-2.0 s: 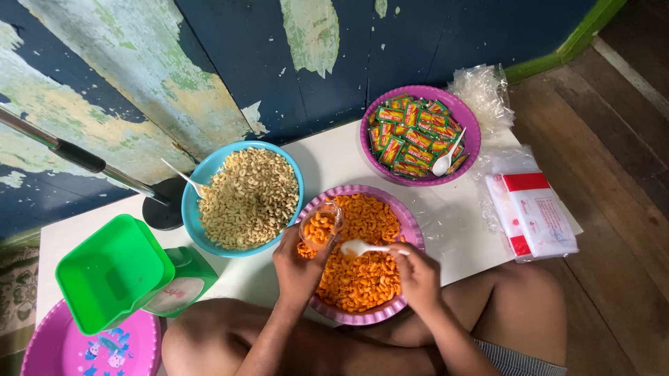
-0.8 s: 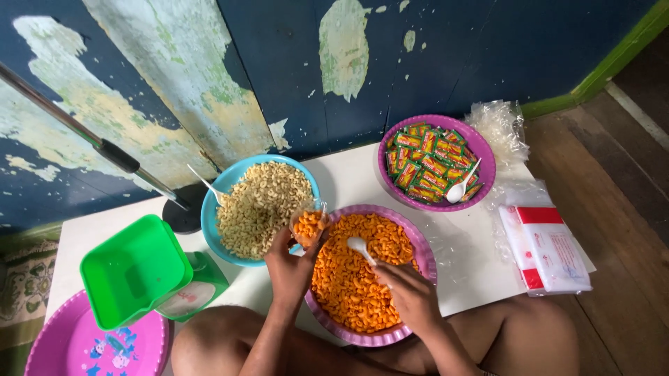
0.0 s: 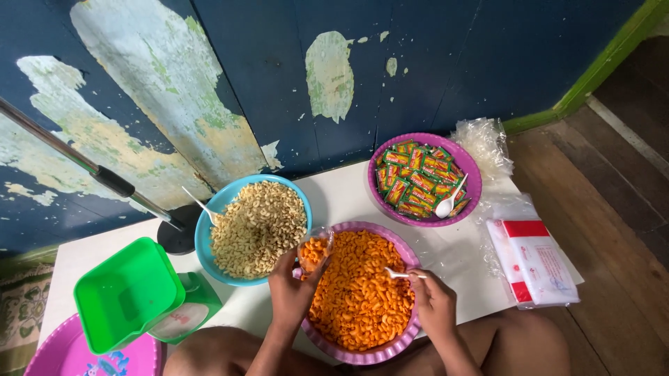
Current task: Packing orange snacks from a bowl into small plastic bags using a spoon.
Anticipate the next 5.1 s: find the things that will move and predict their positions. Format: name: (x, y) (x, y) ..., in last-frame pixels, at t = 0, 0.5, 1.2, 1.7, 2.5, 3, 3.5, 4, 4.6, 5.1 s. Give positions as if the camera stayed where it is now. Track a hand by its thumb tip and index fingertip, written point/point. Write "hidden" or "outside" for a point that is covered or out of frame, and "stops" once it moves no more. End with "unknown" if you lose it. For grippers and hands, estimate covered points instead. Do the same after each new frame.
small clear plastic bag of orange snacks: (315, 252) (320, 254) (342, 264) (352, 276) (345, 266) (322, 251) (325, 249) (329, 255) (360, 298) (369, 302)
white plastic spoon: (401, 275) (410, 273) (420, 266) (374, 269) (401, 251) (370, 289) (359, 293) (398, 278) hidden hidden
left hand: (326, 261)/(312, 255) (332, 266)/(317, 255) (346, 279)/(335, 259) (366, 293)/(361, 267) (360, 280)/(348, 251) (339, 265)/(325, 247) (338, 264)/(326, 251) (350, 264)/(331, 243) (373, 316)/(369, 283) (381, 320)/(379, 287)
right hand: (413, 281)/(409, 272) (434, 273)/(428, 269) (458, 270)/(448, 264) (408, 280)/(398, 278) (439, 263)/(431, 252) (384, 283)/(379, 283) (370, 288)/(372, 281) (413, 266)/(415, 259) (387, 284)/(385, 272) (387, 291)/(380, 283)

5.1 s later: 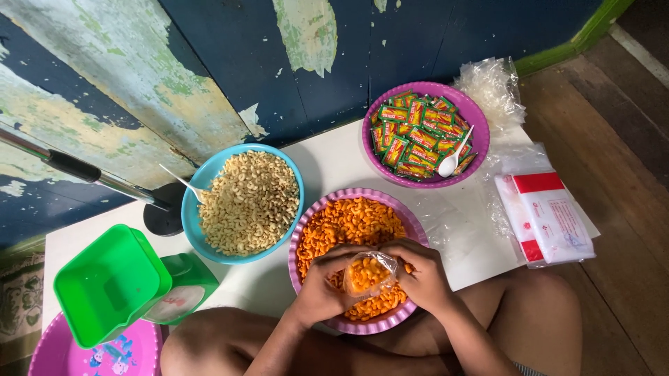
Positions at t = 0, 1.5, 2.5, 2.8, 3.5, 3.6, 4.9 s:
small clear plastic bag of orange snacks: (368, 274) (428, 222) (425, 222) (428, 223) (428, 223) (428, 223) (425, 227)
white plastic spoon: hidden (295, 228) (319, 230) (319, 225) (323, 229) stops
left hand: (380, 293)/(377, 258) (285, 221)/(281, 224) (318, 227)/(315, 229) (304, 225)/(299, 225) (314, 230)/(314, 227) (316, 230)/(315, 227) (318, 228)/(313, 222)
right hand: (387, 259)/(379, 252) (412, 237)/(437, 211) (407, 241)/(431, 217) (412, 239)/(436, 215) (410, 240)/(436, 215) (410, 239)/(437, 214) (408, 245)/(428, 223)

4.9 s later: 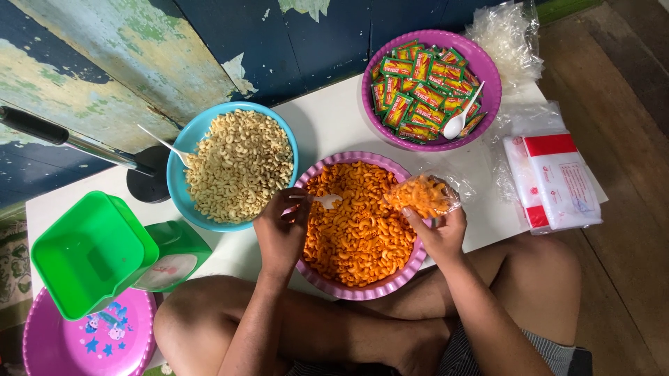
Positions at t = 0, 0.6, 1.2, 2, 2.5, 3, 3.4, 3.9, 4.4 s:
small clear plastic bag of orange snacks: (424, 195) (403, 210) (371, 230) (314, 209) (356, 225) (420, 195) (426, 194) stops
white plastic spoon: (317, 198) (323, 205) (323, 205) (323, 205) (323, 205) (323, 205) (320, 204) (306, 196) (300, 193)
left hand: (310, 197)/(305, 191) (338, 211)/(320, 188) (364, 252)/(354, 221) (313, 223)/(299, 206) (346, 239)/(337, 213) (329, 219)/(334, 184) (303, 206)/(295, 180) (295, 195)/(300, 196) (289, 193)/(294, 189)
right hand: (406, 214)/(428, 190) (384, 229)/(403, 205) (366, 256)/(385, 221) (382, 224)/(382, 200) (349, 258)/(360, 238) (407, 214)/(424, 188) (404, 205)/(430, 189) (400, 209)/(427, 181) (396, 211)/(420, 177)

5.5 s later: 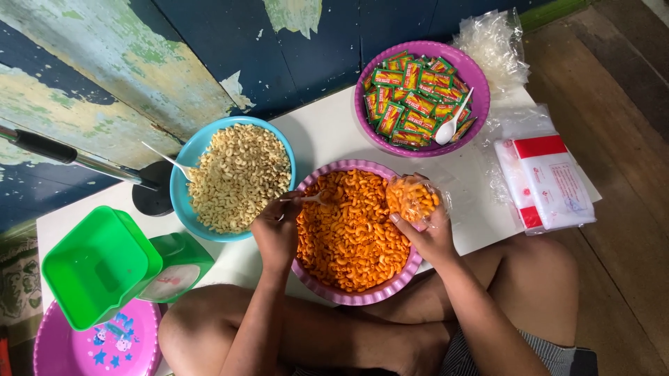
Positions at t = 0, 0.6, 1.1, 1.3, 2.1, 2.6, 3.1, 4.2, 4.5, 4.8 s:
small clear plastic bag of orange snacks: (415, 200) (408, 201) (410, 205) (400, 210) (400, 212) (401, 211) (398, 209) (388, 218) (399, 207) (399, 208)
white plastic spoon: (308, 198) (303, 207) (306, 210) (312, 207) (321, 221) (322, 225) (317, 219) (368, 226) (314, 208) (314, 212)
left hand: (298, 198)/(298, 193) (285, 206)/(277, 205) (279, 208)/(273, 209) (279, 202)/(273, 203) (305, 220)/(300, 214) (304, 219)/(297, 217) (288, 215)/(281, 213) (339, 250)/(348, 251) (293, 221)/(287, 218) (300, 214)/(297, 211)
right hand: (395, 215)/(413, 180) (387, 222)/(406, 190) (386, 226)/(402, 190) (384, 230)/(399, 191) (383, 232)/(398, 193) (384, 232)/(396, 192) (384, 227)/(397, 191) (376, 235)/(388, 195) (387, 228)/(399, 191) (385, 226)/(398, 191)

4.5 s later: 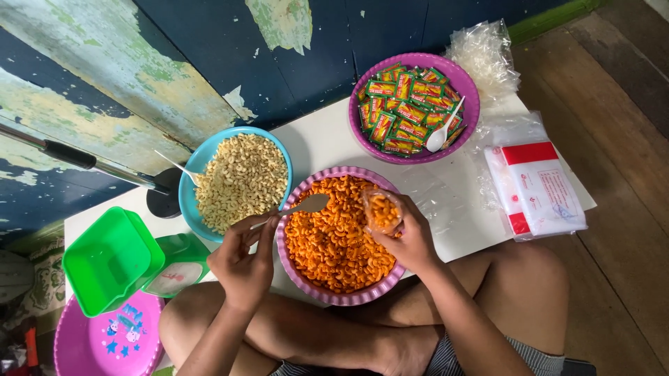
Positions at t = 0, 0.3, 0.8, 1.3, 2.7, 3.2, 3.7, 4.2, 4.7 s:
small clear plastic bag of orange snacks: (384, 212) (383, 212) (382, 213) (383, 212) (380, 215) (374, 224) (374, 225) (384, 216) (383, 218)
white plastic spoon: (293, 210) (299, 215) (307, 215) (308, 218) (303, 213) (333, 212) (347, 221) (283, 209) (282, 210)
left hand: (273, 222)/(267, 219) (286, 216)/(283, 214) (288, 213)/(285, 213) (287, 217)/(284, 218) (272, 212)/(266, 211) (301, 218)/(293, 211) (323, 243)/(323, 239) (264, 208)/(261, 209) (266, 211)/(269, 213)
right hand: (372, 232)/(384, 197) (370, 230)/(382, 196) (369, 231)/(381, 196) (370, 232)/(382, 196) (367, 231)/(378, 199) (359, 242)/(367, 207) (362, 244)/(372, 207) (366, 236)/(379, 205) (367, 236)/(379, 206)

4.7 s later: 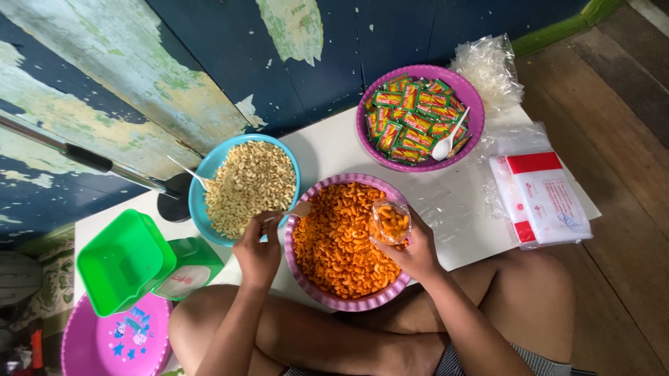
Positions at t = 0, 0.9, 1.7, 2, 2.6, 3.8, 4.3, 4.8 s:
white plastic spoon: (291, 213) (286, 216) (297, 216) (302, 215) (309, 219) (322, 220) (347, 223) (348, 225)
left hand: (275, 214)/(278, 216) (269, 217)/(267, 210) (276, 217)/(276, 207) (283, 219)/(283, 210) (293, 219)/(296, 212) (290, 221)/(285, 213) (319, 227)/(311, 214) (327, 232)/(324, 220)

